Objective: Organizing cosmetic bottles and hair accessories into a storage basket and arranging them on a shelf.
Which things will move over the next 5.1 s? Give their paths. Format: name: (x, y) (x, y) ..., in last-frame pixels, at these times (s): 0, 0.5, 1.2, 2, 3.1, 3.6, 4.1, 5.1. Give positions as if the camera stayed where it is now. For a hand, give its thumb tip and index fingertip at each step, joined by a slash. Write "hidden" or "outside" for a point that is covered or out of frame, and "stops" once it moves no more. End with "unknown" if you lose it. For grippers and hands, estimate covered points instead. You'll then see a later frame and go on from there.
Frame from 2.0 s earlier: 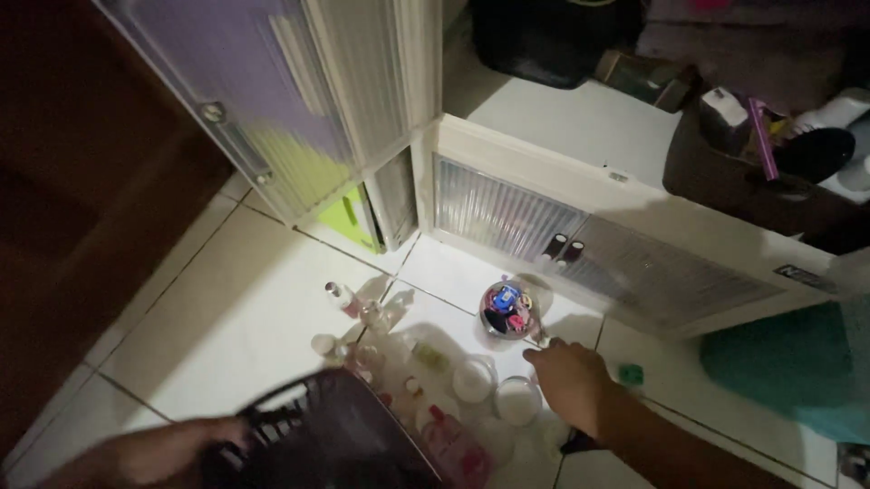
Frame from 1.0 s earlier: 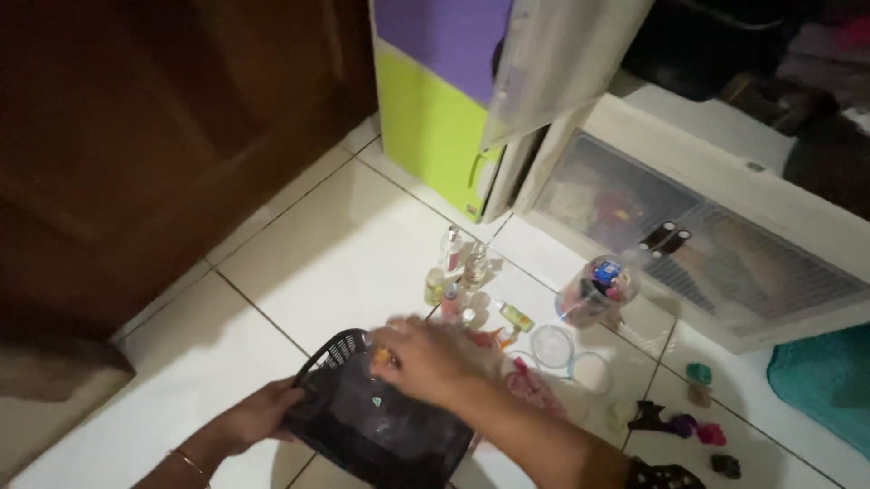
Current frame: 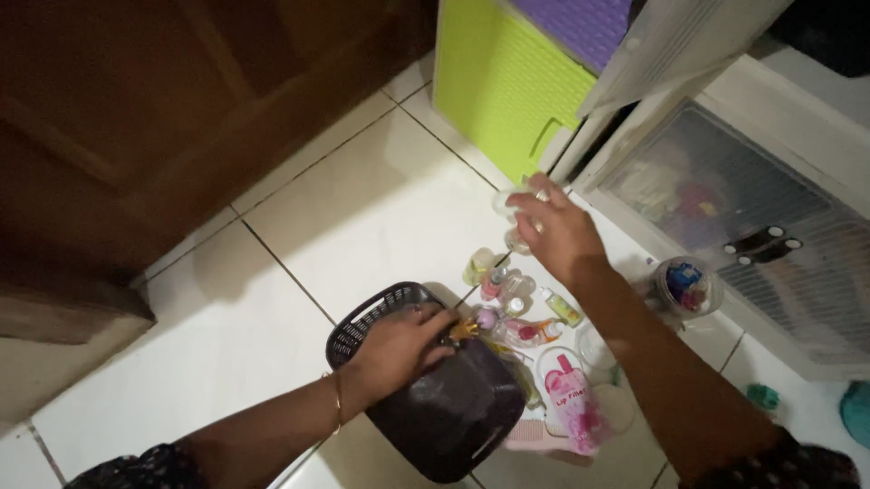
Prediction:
dark plastic basket: (428, 383) (428, 383) (421, 368) (421, 367) (421, 365) (416, 365) (401, 367) (409, 361)
clear bottle with orange cap: (459, 331) (426, 317) (375, 294) (374, 298) (337, 305) stops
tall clear bottle with silver cap: (514, 202) (429, 336) (391, 308) (360, 304) stops
small clear bottle with silver cap: (519, 239) (461, 376) (431, 356) (380, 322) stops
yellowish bottle with frosted cap: (478, 266) (478, 266) (478, 266) (478, 266) (352, 332) (344, 327) (326, 324) (326, 324)
clear bottle with white cap: (515, 304) (515, 304) (515, 304) (515, 304) (515, 304) (520, 310) (408, 332) (331, 353)
orange spray bottle with white top: (549, 330) (549, 330) (549, 330) (549, 330) (549, 330) (549, 330) (549, 330) (499, 316)
left hand: (447, 354)/(452, 318) (427, 363)/(438, 319) (383, 337)/(373, 278) (372, 333)/(380, 275) (362, 355)/(358, 297) (367, 358)/(364, 278) (356, 373)/(346, 273) (347, 373)/(336, 279)
right hand: (520, 222)/(510, 208) (466, 340)/(448, 318) (420, 339)/(389, 314) (485, 279)/(468, 240) (384, 355)/(357, 336) (503, 335)/(494, 300) (432, 369)/(411, 342) (505, 339)/(509, 340)

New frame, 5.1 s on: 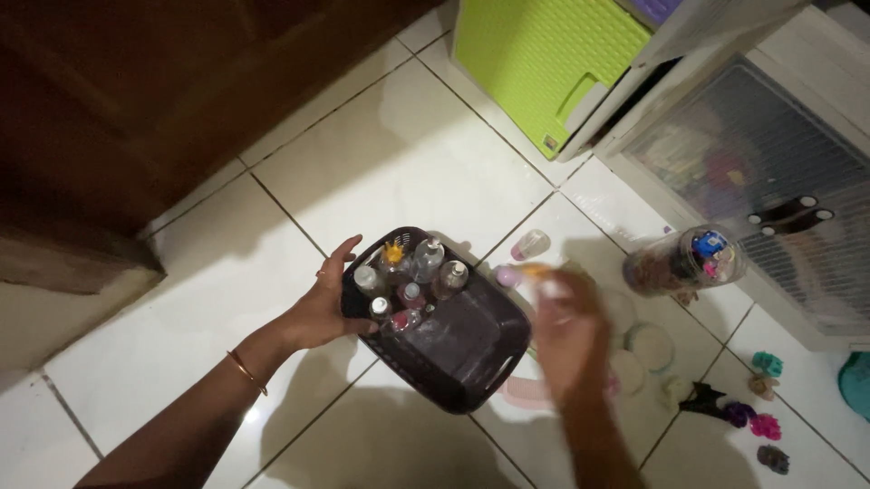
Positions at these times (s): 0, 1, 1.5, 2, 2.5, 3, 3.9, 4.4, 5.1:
dark plastic basket: (435, 322) (427, 324) (430, 321) (424, 302) (430, 301) (430, 301) (430, 301) (434, 300) (411, 287)
orange spray bottle with white top: (538, 278) (444, 277) stops
pale pink bottle with clear cap: (530, 246) (485, 301) (462, 300) stops
bottle with round pink cap: (507, 276) (509, 276) (510, 277) (512, 288) (478, 282) stops
green bottle with white cap: (545, 355) (545, 355) (545, 355) (552, 343) (560, 328) (572, 309) (479, 292) stops
yellow-green bottle with white cap: (582, 278) (582, 278) (582, 278) (582, 278) (582, 278) (582, 278) (571, 267) (426, 325) (455, 268)
yellow tube with white cap: hidden hidden hidden hidden hidden (539, 321) (539, 321) (539, 321) (533, 280)
left hand: (374, 332)/(362, 238) (372, 327)/(367, 251) (346, 301)/(355, 283) (342, 302)/(325, 285) (419, 337)/(442, 301) (414, 321)/(428, 294) (413, 331)/(423, 280) (416, 368)/(408, 313) (357, 342)/(364, 316)
right hand: (534, 303)/(537, 304) (480, 307)/(488, 279) (521, 290)/(507, 257) (493, 299)/(507, 262) (523, 305)/(524, 274) (553, 329)/(567, 307) (566, 279)/(576, 267) (423, 338)/(426, 309) (543, 308)/(547, 289)

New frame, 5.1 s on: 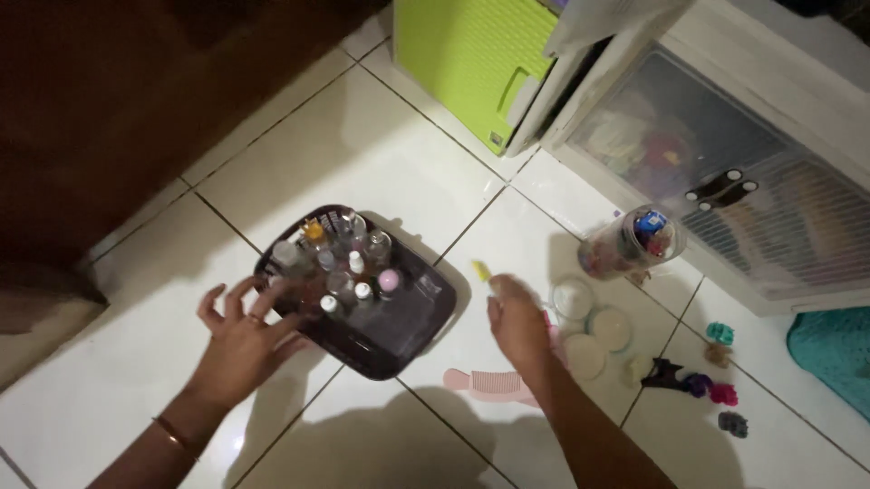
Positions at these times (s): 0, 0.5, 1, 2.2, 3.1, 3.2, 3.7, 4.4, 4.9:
dark plastic basket: (357, 292) (333, 286) (371, 280) (421, 264) stops
yellow tube with white cap: (483, 273) (401, 288) (432, 266) (481, 258) stops
round cream powder jar: (583, 356) (583, 356) (583, 356) (578, 357) (429, 312) (429, 312) (433, 315) stops
round powder jar with blue rim: (610, 329) (610, 329) (610, 329) hidden (548, 281) (546, 281) (527, 282) (493, 285) (522, 289)
round translucent jar: (572, 297) (572, 297) (572, 297) (572, 297) (557, 285) (556, 284) (574, 295) hidden hidden
left hand: (305, 354)/(310, 326) (300, 328)/(266, 307) (350, 331)/(342, 303) (397, 317)/(364, 282) (391, 318)/(355, 277) (397, 317)/(377, 282) (428, 316)/(438, 297) (433, 320)/(434, 294) (417, 320)/(431, 282)
right hand: (494, 300)/(497, 281) (416, 295)/(411, 281) (440, 270)/(436, 245) (566, 385)/(571, 339) (523, 296)/(540, 264) (537, 300)/(564, 259) (567, 295)/(580, 278) (468, 292)/(479, 270) (513, 342)/(546, 304)

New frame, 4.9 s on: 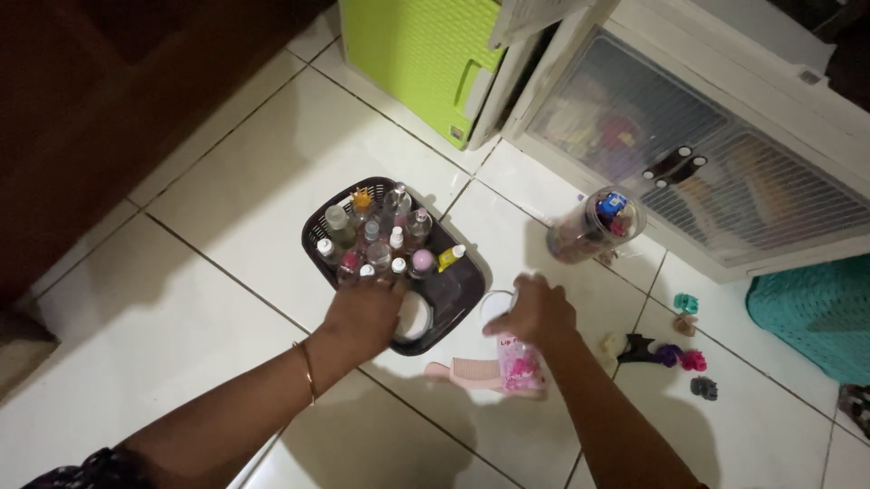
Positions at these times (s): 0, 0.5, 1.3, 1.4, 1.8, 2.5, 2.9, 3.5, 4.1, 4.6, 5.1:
round powder jar with blue rim: (493, 277) (521, 278) (511, 300) (472, 299) (397, 306) (407, 306) stops
round white jar: (500, 310) (501, 269) (451, 288) (444, 283) stops
pink lip filler pouch: (519, 361) (519, 361) (519, 361) (519, 361) (519, 361) (534, 284) (511, 238) (439, 234) stops
pale pink comb: (481, 374) (481, 374) (481, 374) (481, 374) (481, 374) (481, 374) (481, 374) (481, 374) (450, 361) (343, 286) (378, 302)
left hand: (393, 319)/(403, 280) (436, 312)/(449, 287) (445, 313)/(453, 263) (428, 309)/(443, 266) (381, 300)/(389, 279) (400, 312)/(394, 299) (383, 347)/(372, 310) (376, 341)/(369, 311) (325, 315)/(318, 280) (330, 306)/(332, 252) (357, 325)/(351, 263)
right hand: (491, 330)/(519, 289) (478, 302)/(502, 244) (483, 320)/(516, 274) (450, 326)/(476, 271) (392, 324)/(402, 285) (497, 287)/(502, 282) (526, 238)/(539, 235) (492, 372)/(493, 344) (459, 384)/(453, 359) (347, 298)/(367, 285) (631, 348)/(633, 334)

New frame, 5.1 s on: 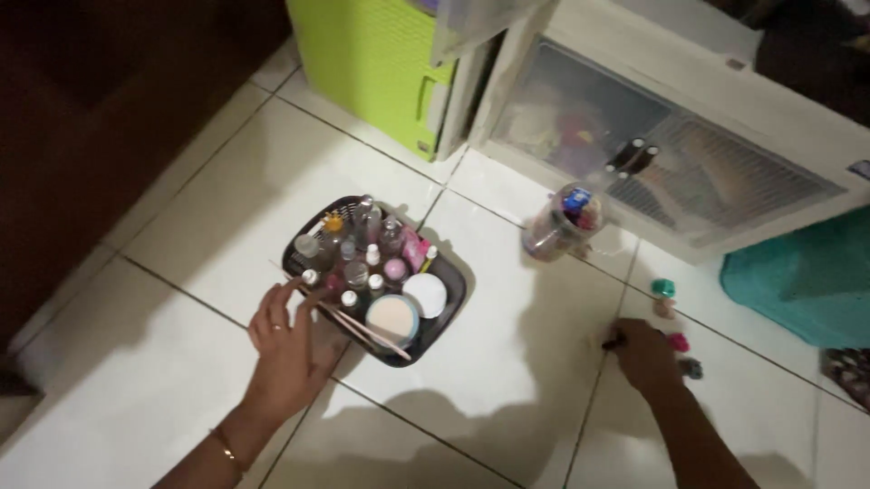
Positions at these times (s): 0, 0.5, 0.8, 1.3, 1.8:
pale pink comb: (353, 325) (333, 317) (331, 313) (338, 279) (338, 279)
cream hair clip: (595, 341) (572, 328) (548, 329) (602, 241) (660, 179)
left hand: (335, 349)/(323, 289) (368, 350)/(370, 334) (380, 363)/(384, 341) (464, 293)/(491, 275) (597, 279)/(597, 216)
right hand: (612, 342)/(613, 328) (562, 337)/(567, 324) (553, 336)/(549, 331) (594, 246)/(603, 237) (646, 201)/(647, 193)

